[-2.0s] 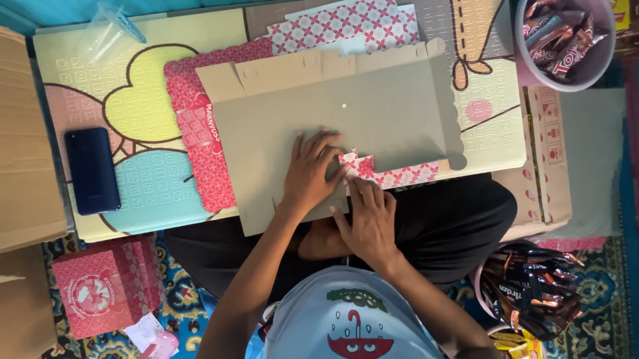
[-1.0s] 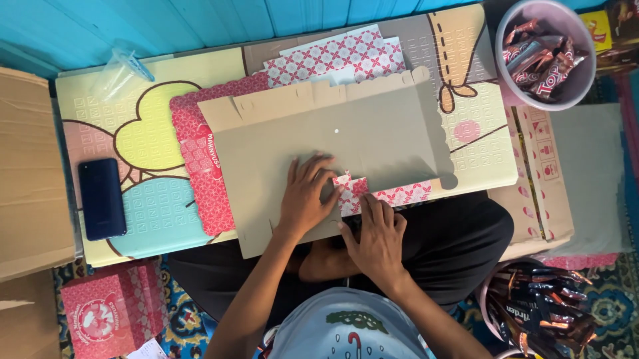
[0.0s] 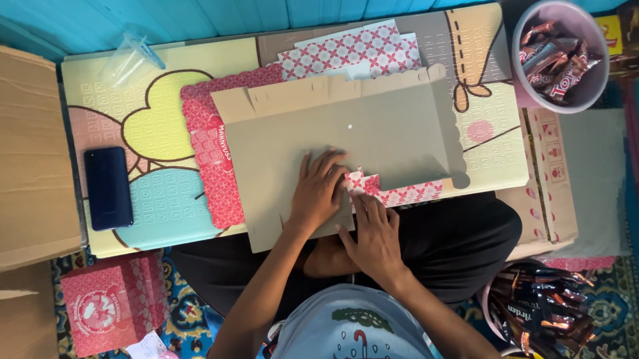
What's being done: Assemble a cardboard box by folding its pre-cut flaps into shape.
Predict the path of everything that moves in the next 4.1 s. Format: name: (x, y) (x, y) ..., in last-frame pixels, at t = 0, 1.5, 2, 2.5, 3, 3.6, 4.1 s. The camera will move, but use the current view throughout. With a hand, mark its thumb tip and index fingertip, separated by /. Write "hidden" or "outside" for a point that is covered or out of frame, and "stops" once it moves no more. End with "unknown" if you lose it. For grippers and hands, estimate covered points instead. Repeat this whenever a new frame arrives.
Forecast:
left hand: (350, 182)/(347, 175) (329, 273)/(323, 265) (347, 279)/(312, 251) (347, 278)/(311, 248) (338, 275)/(321, 267) (344, 271)/(330, 283) (307, 251)/(294, 230)
right hand: (338, 228)/(352, 196) (342, 245)/(362, 212) (339, 216)/(359, 181) (339, 217)/(357, 187) (348, 247)/(356, 224) (423, 214)/(414, 215) (347, 244)/(346, 229)

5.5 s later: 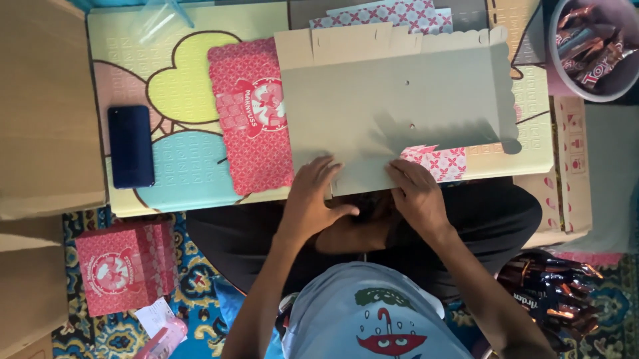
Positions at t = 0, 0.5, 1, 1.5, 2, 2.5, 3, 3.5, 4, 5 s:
left hand: (357, 208)/(343, 162) (338, 145)/(317, 111) (337, 146)/(319, 112) (336, 146)/(318, 114) (334, 146)/(317, 114) (332, 142)/(317, 114) stops
right hand: (398, 179)/(391, 168) (389, 177)/(384, 166) (381, 179)/(375, 169) (377, 180)/(365, 169) (363, 182)/(354, 169) (352, 184)/(343, 172) (331, 186)/(332, 172) (343, 187)/(345, 173) (363, 186)/(355, 176) (371, 187)/(370, 170)

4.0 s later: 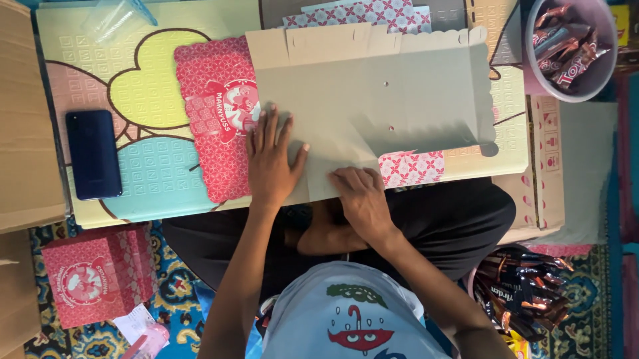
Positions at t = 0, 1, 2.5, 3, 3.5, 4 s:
right hand: (341, 190)/(332, 180) (350, 190)/(348, 174) (347, 190)/(359, 170) (343, 187)/(346, 171) (344, 188)/(333, 174) (340, 188)/(324, 175)

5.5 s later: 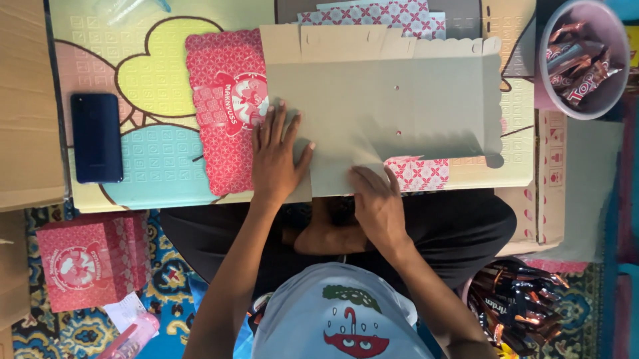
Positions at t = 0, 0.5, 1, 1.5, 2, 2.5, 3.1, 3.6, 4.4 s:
left hand: (312, 146)/(299, 116) (313, 145)/(299, 116) (316, 149)/(299, 115) (372, 159)/(367, 98) (380, 164)/(369, 92) (379, 165)/(369, 92) (366, 165)/(366, 94) (367, 165)/(367, 93) (359, 164)/(363, 95)
right hand: (360, 189)/(349, 173) (365, 186)/(364, 172) (363, 188)/(369, 172) (347, 222)/(361, 194) (327, 224)/(352, 195) (327, 222)/(353, 194) (326, 225)/(352, 196) (328, 220)/(354, 193) (325, 210)/(357, 183)

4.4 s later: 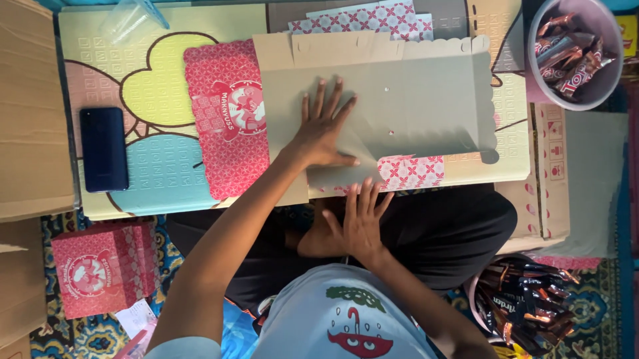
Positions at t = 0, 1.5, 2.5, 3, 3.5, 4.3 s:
left hand: (356, 165)/(355, 98) (349, 168)/(355, 98) (345, 169)/(354, 98) (339, 166)/(354, 98) (338, 168)/(354, 98) (331, 164)/(350, 98)
right hand: (324, 211)/(354, 184) (326, 223)/(347, 197) (322, 206)/(348, 177) (322, 204)/(348, 174) (324, 212)/(348, 185) (321, 203)/(349, 172)

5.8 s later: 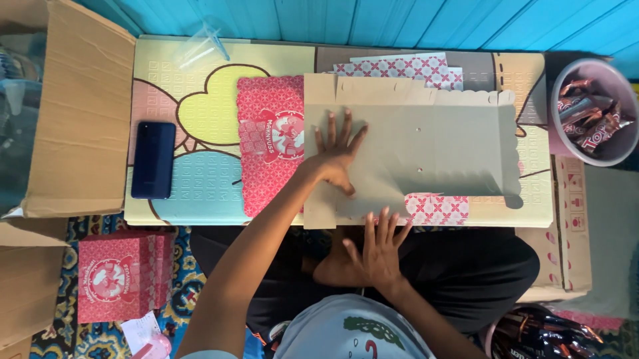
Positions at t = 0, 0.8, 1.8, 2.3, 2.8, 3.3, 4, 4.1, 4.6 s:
left hand: (352, 199)/(366, 124) (346, 195)/(366, 124) (340, 195)/(364, 128) (337, 196)/(364, 128) (337, 196)/(367, 127) (324, 203)/(333, 175) (342, 194)/(332, 190) stops
right hand: (345, 241)/(370, 213) (345, 229)/(369, 200) (345, 225)/(370, 195) (346, 228)/(371, 201) (349, 234)/(372, 208) (371, 204)/(376, 206) (373, 192)/(374, 173) (380, 185)/(383, 161) (557, 215)/(586, 194)

